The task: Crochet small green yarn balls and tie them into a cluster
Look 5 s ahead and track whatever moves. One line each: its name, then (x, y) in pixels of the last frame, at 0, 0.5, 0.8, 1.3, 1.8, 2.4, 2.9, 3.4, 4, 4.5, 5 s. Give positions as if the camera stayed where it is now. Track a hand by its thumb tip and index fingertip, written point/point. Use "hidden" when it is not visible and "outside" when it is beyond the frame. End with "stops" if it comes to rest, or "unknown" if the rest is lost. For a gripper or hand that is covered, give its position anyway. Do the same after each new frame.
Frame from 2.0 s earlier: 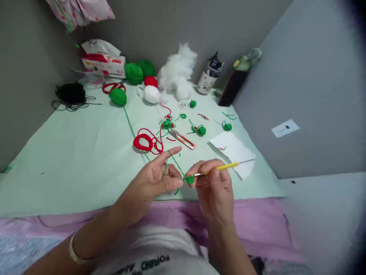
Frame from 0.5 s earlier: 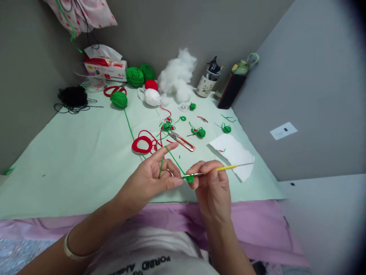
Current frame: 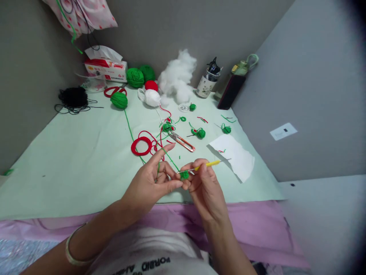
yellow-handled crochet hook: (208, 165) (206, 164) (216, 172) (218, 166) (224, 167) (226, 176) (228, 174) (228, 189) (211, 195) (219, 168) (226, 166)
small green crochet piece: (184, 176) (187, 177) (190, 193) (188, 176) (194, 175) (188, 172) (184, 168) (185, 167) (184, 166) (188, 168) (187, 172)
left hand: (187, 179)/(172, 145) (175, 165)/(174, 147) (169, 163)/(175, 156) (159, 147)/(172, 145) (164, 140)/(185, 147) (188, 169)/(195, 158) (185, 166)/(186, 151) (186, 167)/(184, 153) (186, 168)/(179, 144) (186, 164)/(184, 149) (184, 165)/(184, 154)
right hand: (202, 162)/(194, 167) (201, 165)/(194, 172) (206, 176)/(197, 185) (206, 165)/(197, 171) (212, 166)/(203, 170) (206, 171)/(197, 171) (210, 169)/(201, 169) (206, 175)/(197, 172) (188, 174)/(181, 166) (207, 164)/(200, 164) (213, 165)/(203, 168)

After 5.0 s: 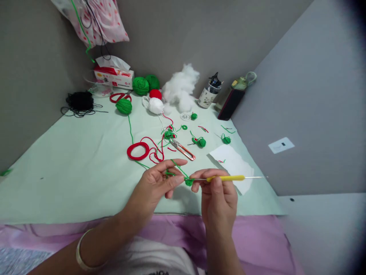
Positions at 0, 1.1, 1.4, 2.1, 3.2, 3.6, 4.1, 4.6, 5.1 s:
yellow-handled crochet hook: (228, 178) (205, 224) (229, 198) (220, 200) (231, 192) (212, 212) (225, 176) (232, 182) (233, 207)
small green crochet piece: (189, 182) (189, 182) (185, 178) (187, 181) (183, 175) (188, 179) (193, 183) (190, 184) (185, 182)
left hand: (186, 175)/(185, 163) (189, 180)/(189, 163) (185, 174)/(185, 160) (187, 177)/(186, 163) (184, 175)/(189, 166) (192, 182)/(188, 161) (190, 180)/(193, 166) (187, 178)/(190, 166) (184, 177)/(185, 166)
right hand: (214, 176)/(205, 179) (189, 190)/(185, 187) (211, 187)/(202, 184) (195, 186)/(187, 181) (211, 182)/(204, 178) (192, 185)/(188, 180) (215, 173)/(204, 176) (217, 179)/(206, 180) (207, 193)/(196, 187)

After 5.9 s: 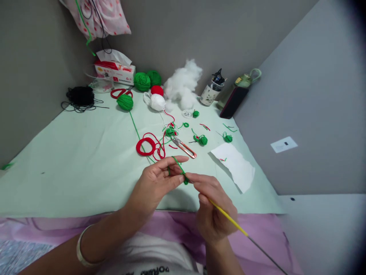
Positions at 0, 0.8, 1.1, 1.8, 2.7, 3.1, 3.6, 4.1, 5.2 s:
yellow-handled crochet hook: (228, 218) (226, 209) (229, 184) (233, 206) (230, 195) (227, 177) (233, 189) (226, 220) (230, 188)
right hand: (201, 195)/(191, 186) (202, 189)/(194, 183) (213, 179)/(204, 177) (205, 191)/(196, 184) (207, 185)/(199, 182) (215, 174)/(205, 175) (214, 181)/(204, 178) (199, 196)/(191, 188) (213, 183)/(205, 181)

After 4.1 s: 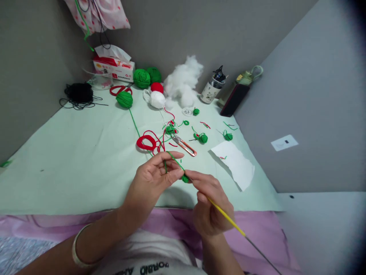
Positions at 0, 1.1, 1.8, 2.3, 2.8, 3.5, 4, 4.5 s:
yellow-handled crochet hook: (226, 217) (231, 185) (218, 204) (228, 184) (234, 197) (221, 193) (223, 182) (224, 185)
left hand: (186, 169)/(183, 157) (185, 175)/(187, 158) (186, 171)/(186, 159) (185, 170)/(187, 161) (186, 170)/(188, 157) (192, 178)/(188, 153) (187, 175)/(188, 155) (189, 177)/(187, 154)
right hand: (200, 193)/(192, 186) (214, 181)/(206, 179) (194, 185)/(189, 178) (212, 178)/(205, 176) (212, 185)/(204, 183) (198, 180)/(191, 176) (207, 176)/(203, 175) (207, 178)/(201, 176)

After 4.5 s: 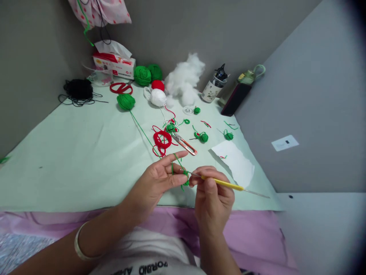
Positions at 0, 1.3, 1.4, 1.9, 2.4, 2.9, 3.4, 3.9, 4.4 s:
yellow-handled crochet hook: (225, 184) (214, 190) (195, 213) (199, 209) (220, 172) (224, 180) (194, 221) (223, 191) (229, 190)
small green crochet piece: (186, 179) (184, 173) (181, 177) (183, 177) (185, 177) (181, 177) (181, 175) (186, 176) (178, 174)
left hand: (190, 176)/(187, 153) (188, 174)/(181, 149) (186, 172)/(182, 151) (188, 177)/(180, 148) (186, 178)/(183, 152) (182, 177)/(183, 154) (184, 174)/(181, 151) (189, 181)/(188, 158) (183, 168)/(186, 159)
right hand: (207, 177)/(202, 175) (190, 179)/(184, 173) (185, 183)/(182, 174) (188, 179)/(181, 170) (210, 168)/(199, 172) (208, 176)/(195, 176) (183, 187)/(177, 181) (201, 178)/(192, 176) (209, 180)/(200, 176)

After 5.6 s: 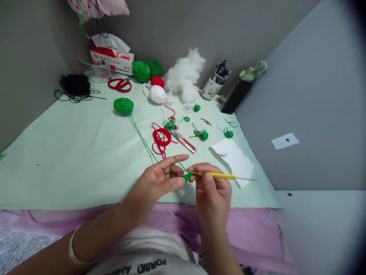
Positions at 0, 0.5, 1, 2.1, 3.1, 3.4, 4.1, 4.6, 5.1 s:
yellow-handled crochet hook: (220, 176) (228, 176) (205, 223) (227, 180) (224, 176) (224, 170) (224, 191) (224, 210) (205, 219)
small green crochet piece: (188, 176) (185, 178) (184, 175) (182, 171) (189, 175) (188, 177) (184, 176) (182, 175) (185, 174)
left hand: (187, 177)/(188, 156) (184, 175)/(187, 158) (187, 177)/(185, 155) (185, 168)/(186, 155) (188, 175)/(188, 154) (186, 174)/(189, 156) (183, 176)/(182, 155) (178, 174)/(180, 154) (187, 175)/(184, 154)
right hand: (204, 171)/(195, 170) (212, 174)/(201, 175) (187, 189)/(182, 181) (210, 174)/(203, 172) (207, 171)/(199, 169) (213, 168)/(202, 171) unknown

